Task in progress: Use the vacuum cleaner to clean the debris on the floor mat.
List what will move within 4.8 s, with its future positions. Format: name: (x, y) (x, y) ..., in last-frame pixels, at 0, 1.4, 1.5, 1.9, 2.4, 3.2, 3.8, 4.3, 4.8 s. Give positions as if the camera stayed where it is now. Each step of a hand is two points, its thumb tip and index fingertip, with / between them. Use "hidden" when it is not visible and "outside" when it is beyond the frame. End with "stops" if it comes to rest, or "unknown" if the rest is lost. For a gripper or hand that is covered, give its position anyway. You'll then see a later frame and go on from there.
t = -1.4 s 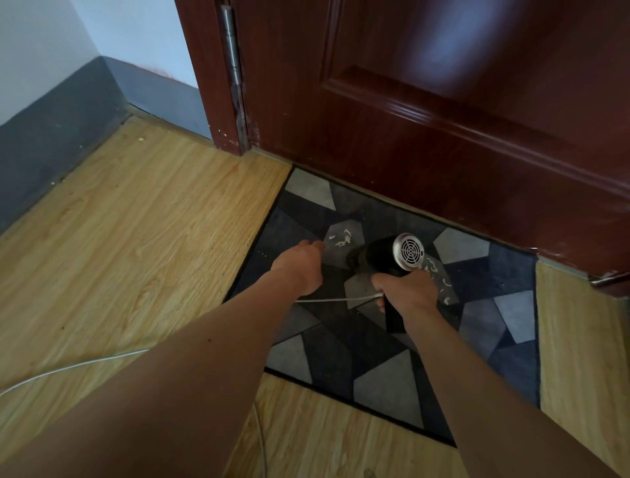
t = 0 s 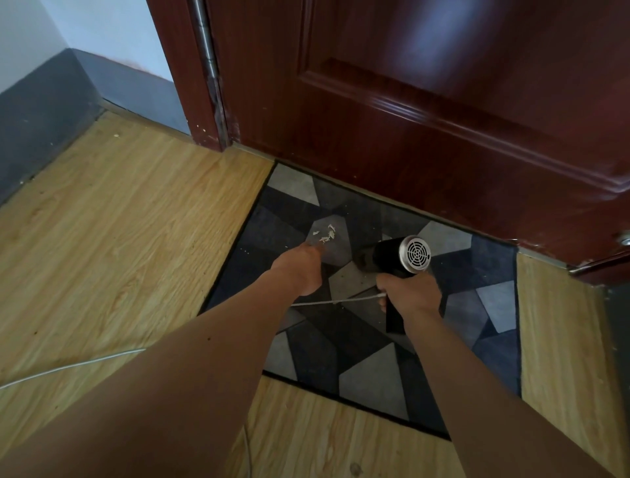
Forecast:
black handheld vacuum cleaner: (396, 259) (363, 222) (367, 223) (368, 238) (393, 258) (478, 323) (486, 312) (472, 286) (467, 275)
left hand: (308, 271)/(318, 251) (297, 263)/(304, 241) (298, 263)/(305, 241) (299, 258)/(308, 241) (305, 264)/(311, 242) (362, 280)/(369, 255) (370, 287)/(377, 262) (367, 288)/(375, 266) (366, 287)/(374, 257)
right hand: (376, 279)/(387, 279) (348, 246)/(356, 248) (351, 247)/(361, 248) (353, 265)/(363, 261) (377, 285)/(386, 280) (449, 340)/(452, 351) (456, 326)/(459, 337) (449, 302)/(452, 310) (442, 291)/(447, 295)

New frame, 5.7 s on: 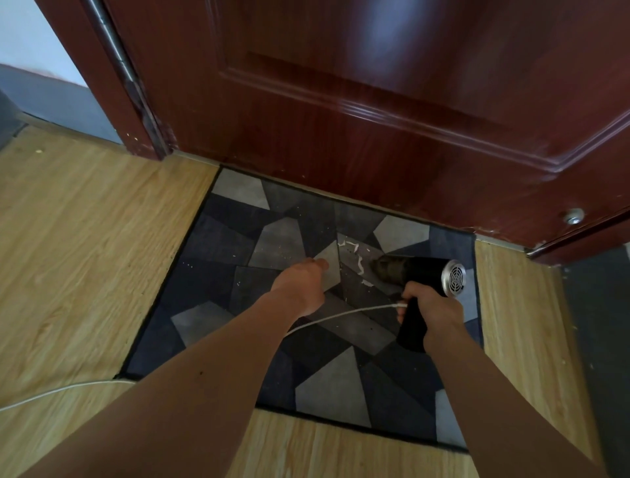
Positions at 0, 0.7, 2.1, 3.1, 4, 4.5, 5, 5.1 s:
black handheld vacuum cleaner: (427, 277) (423, 286) (420, 264) (422, 283) (387, 240) (402, 258) (400, 269) (398, 267)
left hand: (317, 288)/(325, 258) (317, 286)/(324, 256) (310, 290)/(315, 268) (309, 291)/(314, 274) (302, 285)/(311, 266) (304, 285)/(311, 264) (306, 288)/(311, 270) (306, 287)/(312, 270)
right hand: (400, 294)/(402, 295) (397, 307)/(400, 306) (408, 285)/(414, 296) (406, 305)/(418, 309) (374, 268)/(379, 272) (392, 287)/(396, 291) (387, 302)/(388, 302) (384, 300)/(385, 301)

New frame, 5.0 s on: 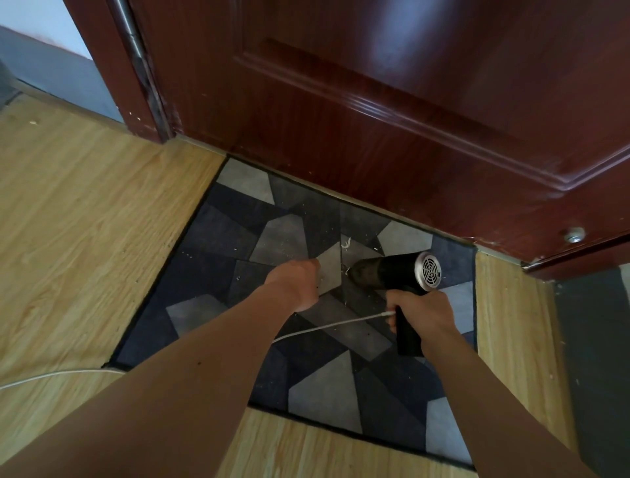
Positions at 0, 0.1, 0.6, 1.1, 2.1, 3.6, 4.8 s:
black handheld vacuum cleaner: (404, 275) (401, 273) (365, 268) (357, 274) (386, 251) (401, 246) (424, 263)
left hand: (306, 287)/(312, 269) (306, 286)/(313, 269) (292, 262)/(294, 252) (281, 261)/(283, 252) (285, 269)/(292, 255) (305, 270)/(316, 253) (326, 285)/(335, 266)
right hand: (388, 307)/(389, 307) (385, 305)/(386, 306) (357, 300)/(362, 298) (349, 305)/(356, 304) (363, 271)/(368, 280) (383, 273)/(385, 276) (407, 285)/(412, 293)

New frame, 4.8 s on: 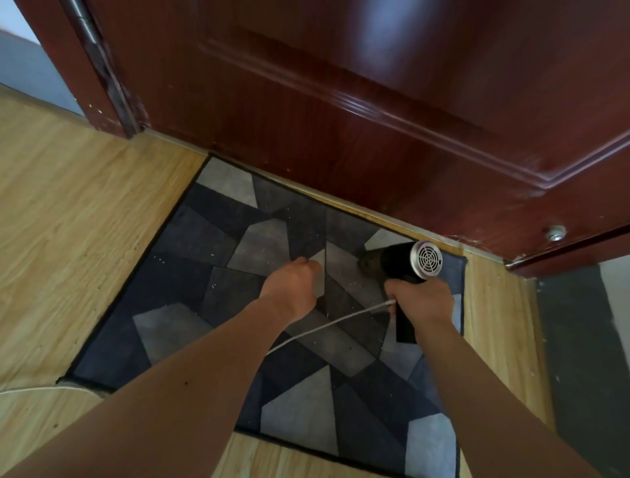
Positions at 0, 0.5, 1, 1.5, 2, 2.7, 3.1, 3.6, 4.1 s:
black handheld vacuum cleaner: (405, 264) (405, 266) (392, 313) (394, 305) (416, 329) (424, 337) (405, 331) (339, 299) (288, 261)
left hand: (305, 288)/(315, 268) (306, 296)/(316, 269) (307, 297)/(318, 270) (299, 300)/(310, 272) (288, 305)/(304, 275) (288, 311)/(307, 277) (279, 305)/(300, 270) (235, 292)/(258, 263) (188, 290)/(196, 256)
right hand: (388, 287)/(392, 295) (390, 291)/(392, 299) (376, 339)/(383, 345) (381, 328)/(385, 338) (395, 349)/(402, 358) (393, 359)/(399, 364) (376, 360)/(382, 364) (318, 326)/(326, 328) (261, 289)/(278, 284)

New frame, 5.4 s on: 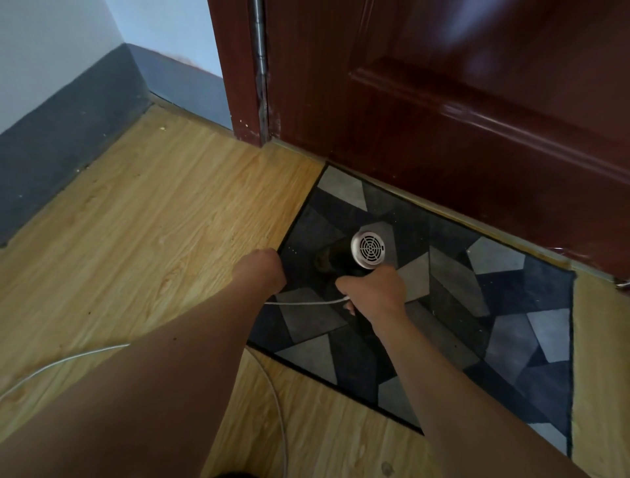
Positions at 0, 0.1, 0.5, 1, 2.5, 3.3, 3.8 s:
black handheld vacuum cleaner: (354, 256) (344, 250) (315, 239) (369, 274) (334, 254) (322, 250) (385, 280)
left hand: (270, 272)/(268, 262) (269, 272)/(267, 263) (270, 276)/(269, 268) (283, 268)/(282, 258) (263, 273)/(263, 261) (263, 268)/(264, 257) (292, 269)/(297, 254)
right hand: (340, 284)/(348, 289) (332, 278)/(339, 286) (302, 264)/(316, 263) (355, 303)/(365, 309) (328, 283)/(340, 280) (315, 279)/(328, 275) (375, 306)/(387, 304)

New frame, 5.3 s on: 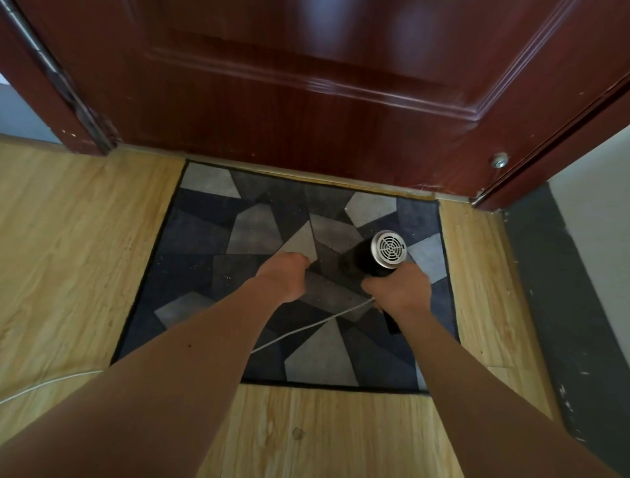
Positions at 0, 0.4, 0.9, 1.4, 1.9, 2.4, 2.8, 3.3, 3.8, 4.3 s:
black handheld vacuum cleaner: (377, 257) (399, 253) (409, 265) (404, 275) (410, 279) (399, 286) (389, 271) (419, 275) (416, 256) (427, 281)
left hand: (297, 278)/(306, 262) (294, 277)/(302, 268) (296, 274)/(304, 263) (298, 280)/(306, 266) (298, 283)/(304, 265) (295, 286)/(302, 267) (294, 287)/(300, 269) (294, 285)/(299, 266) (294, 283)/(300, 266) (297, 265)/(309, 244)
right hand: (365, 280)/(376, 282) (390, 275)/(403, 273) (394, 287)/(406, 294) (393, 297)/(403, 299) (397, 305)/(406, 309) (382, 313)/(392, 312) (372, 290)/(388, 293) (403, 294)/(415, 299) (398, 274)/(407, 281) (410, 303)/(419, 307)

